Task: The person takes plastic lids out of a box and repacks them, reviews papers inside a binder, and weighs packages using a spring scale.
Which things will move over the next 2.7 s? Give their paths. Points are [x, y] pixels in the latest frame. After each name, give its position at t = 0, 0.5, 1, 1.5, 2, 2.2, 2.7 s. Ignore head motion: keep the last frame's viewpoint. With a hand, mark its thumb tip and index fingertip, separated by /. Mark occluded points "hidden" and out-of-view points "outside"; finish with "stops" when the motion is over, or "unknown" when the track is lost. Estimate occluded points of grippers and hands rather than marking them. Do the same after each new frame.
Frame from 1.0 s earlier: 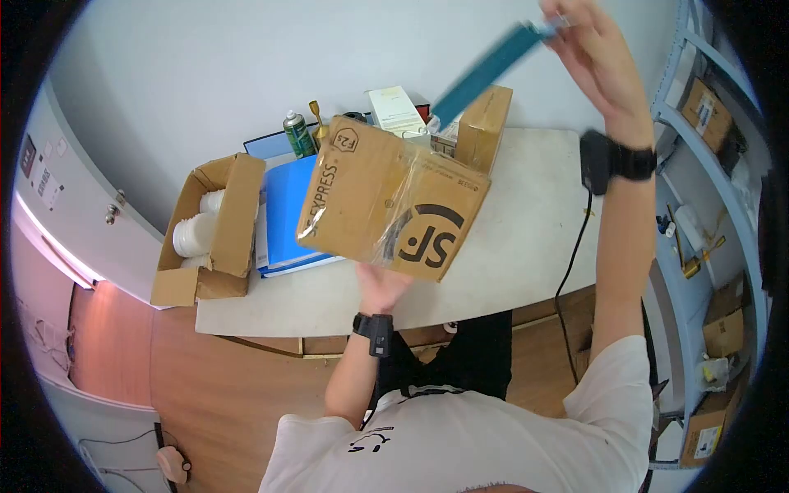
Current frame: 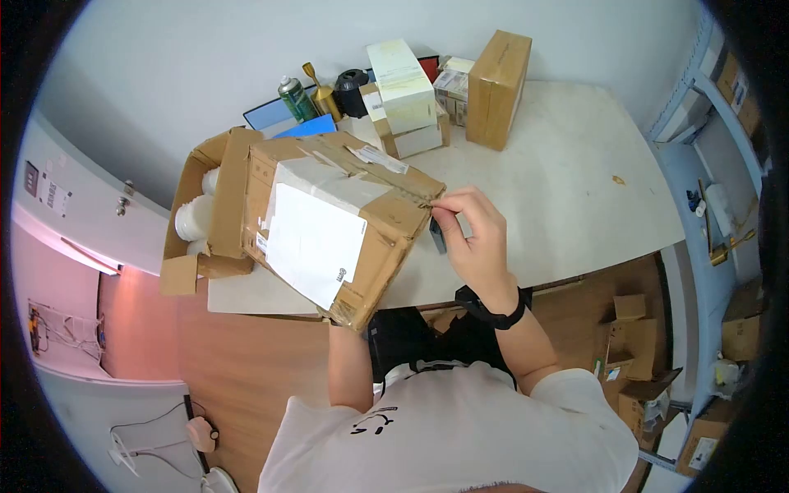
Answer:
SF Express cardboard box with white label: [339, 228] [376, 206] [413, 185] [408, 184] [469, 195] [562, 174] [577, 115]
teal spring scale: [438, 237] [473, 242] [510, 243] [538, 229] [571, 203] stops
right hand: [434, 212]/[439, 204] [504, 177]/[494, 180] [539, 188]/[531, 190] [567, 189]/[562, 190] [513, 253]/[518, 215] [574, 252]/[584, 220] [594, 160]/[601, 142]

